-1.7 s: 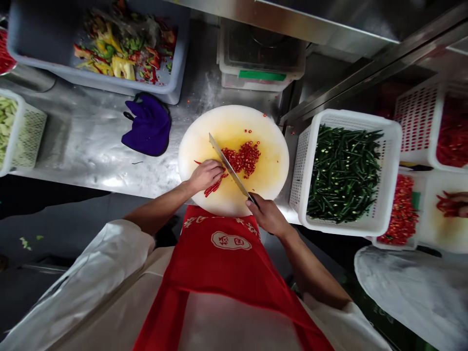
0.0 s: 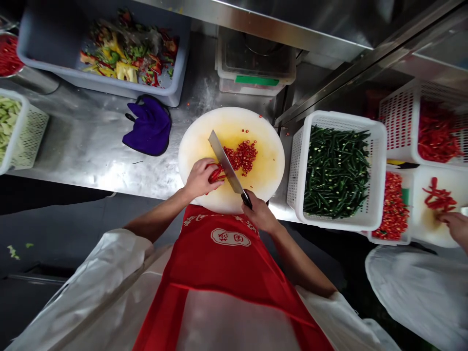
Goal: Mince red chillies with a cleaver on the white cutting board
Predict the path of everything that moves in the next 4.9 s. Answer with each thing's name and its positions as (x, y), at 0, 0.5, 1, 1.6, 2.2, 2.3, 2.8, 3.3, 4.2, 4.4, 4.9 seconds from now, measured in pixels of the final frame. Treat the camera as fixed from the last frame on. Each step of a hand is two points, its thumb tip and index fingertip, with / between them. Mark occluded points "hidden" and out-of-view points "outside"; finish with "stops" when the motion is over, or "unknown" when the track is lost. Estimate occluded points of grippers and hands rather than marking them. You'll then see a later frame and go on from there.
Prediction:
steel cleaver with black handle: (229, 169) (229, 167) (231, 166) (234, 178) (224, 167) (225, 163) (232, 178) (225, 164) (228, 171) (238, 187) (222, 164)
left hand: (223, 180)/(219, 170) (220, 184)/(219, 179) (219, 187)/(220, 181) (222, 182)/(221, 180) (221, 179)/(223, 178) (222, 180)/(223, 178) (221, 178)/(221, 176) stops
right hand: (244, 205)/(240, 192) (242, 198)/(240, 192) (245, 197)/(242, 189) (251, 211)/(250, 205) (241, 199)/(240, 196) (238, 194)/(238, 191) (251, 211)/(251, 211) (240, 194)/(240, 192) (245, 201)/(245, 200) (258, 216)/(258, 215) (239, 194)/(239, 193)

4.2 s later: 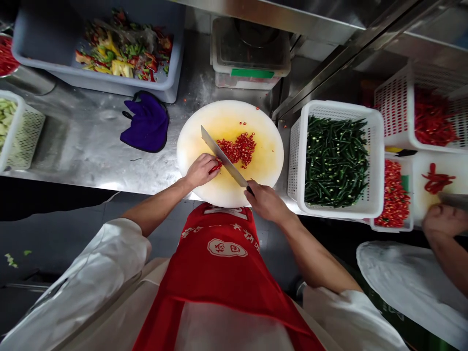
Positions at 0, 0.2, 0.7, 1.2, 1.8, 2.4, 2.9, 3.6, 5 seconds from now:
steel cleaver with black handle: (227, 162) (237, 177) (221, 155) (227, 168) (236, 177) (222, 157) (223, 164) (230, 172) (231, 165)
right hand: (246, 191)/(246, 190) (259, 204)/(259, 204) (239, 184)/(239, 183) (249, 196)/(248, 195) (259, 205)/(257, 204) (239, 187)/(239, 187) (242, 190)/(242, 191) (250, 196)/(250, 197) (252, 191)/(251, 190)

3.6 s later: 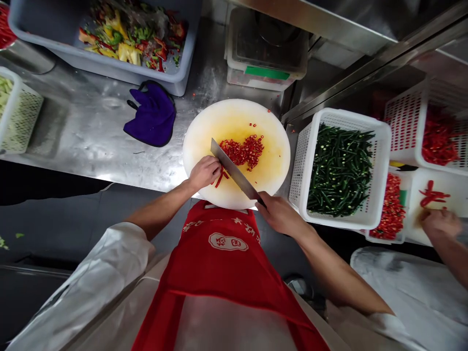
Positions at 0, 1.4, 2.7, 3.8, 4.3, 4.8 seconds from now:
steel cleaver with black handle: (237, 175) (239, 168) (241, 180) (231, 174) (246, 186) (237, 176)
left hand: (220, 168)/(221, 170) (227, 175)/(226, 173) (226, 177)/(227, 176) (225, 177)/(225, 177) (224, 177)/(225, 178) (223, 180)/(223, 179)
right hand: (255, 201)/(255, 202) (258, 197)/(257, 195) (268, 207)/(266, 206) (256, 200)/(256, 198) (271, 209)/(268, 207) (264, 204)/(262, 202)

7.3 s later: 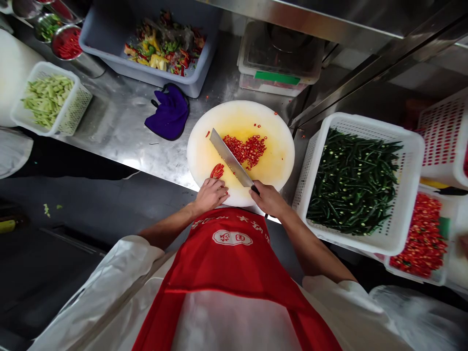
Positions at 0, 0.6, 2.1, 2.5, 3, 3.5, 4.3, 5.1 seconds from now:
steel cleaver with black handle: (233, 163) (233, 163) (232, 179) (225, 172) (233, 182) (224, 166) (224, 171) (222, 171)
left hand: (228, 196)/(228, 190) (231, 192)/(230, 190) (222, 179)/(222, 178) (221, 178)/(222, 178) (221, 179)/(221, 178) (220, 179)/(220, 178) stops
right hand: (250, 190)/(251, 191) (250, 191)/(250, 191) (256, 208)/(253, 204) (245, 199)/(245, 198) (256, 210)/(254, 208) (241, 195)/(242, 193) (243, 198)/(243, 196) (240, 198)/(241, 196)

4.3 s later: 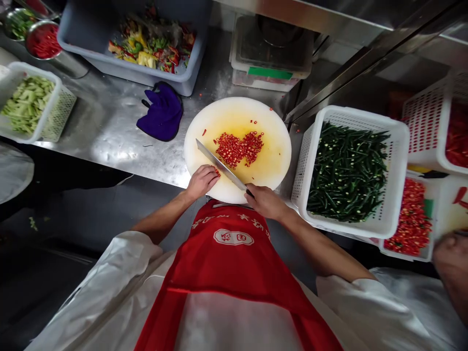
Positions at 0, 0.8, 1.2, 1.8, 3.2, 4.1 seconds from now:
steel cleaver with black handle: (224, 169) (222, 169) (233, 182) (230, 182) (222, 178) (215, 174)
left hand: (219, 179)/(219, 177) (217, 177)/(218, 176) (217, 177)/(217, 177) (216, 179)/(216, 178) (212, 179)/(214, 179) (209, 180)/(210, 179)
right hand: (245, 195)/(245, 193) (243, 195)/(243, 193) (253, 206)/(251, 204) (255, 209)/(253, 207) (244, 203)/(244, 201) (238, 199)/(236, 196)

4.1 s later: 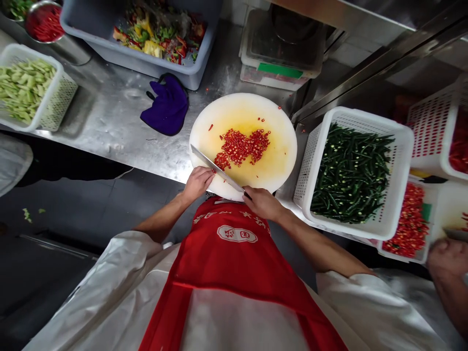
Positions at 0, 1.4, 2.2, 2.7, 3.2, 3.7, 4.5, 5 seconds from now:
steel cleaver with black handle: (219, 172) (220, 177) (243, 161) (224, 153) (224, 151) (260, 157) (267, 164) (257, 175)
pile of chopped red chillies: (243, 146) (243, 146) (243, 146) (243, 146) (243, 146) (240, 152) (255, 156) (253, 143)
left hand: (213, 177)/(214, 176) (209, 172)/(209, 173) (210, 128)/(211, 130) (203, 134)/(206, 136) (209, 139)/(212, 143) (245, 142)/(243, 131) (264, 132)/(261, 113) (257, 137)/(257, 122)
right hand: (242, 197)/(241, 194) (241, 203)/(241, 202) (251, 195)/(253, 198) (232, 187)/(231, 187) (228, 182)/(228, 181) (249, 193)/(254, 191) (271, 205)/(262, 182) (276, 218)/(264, 198)

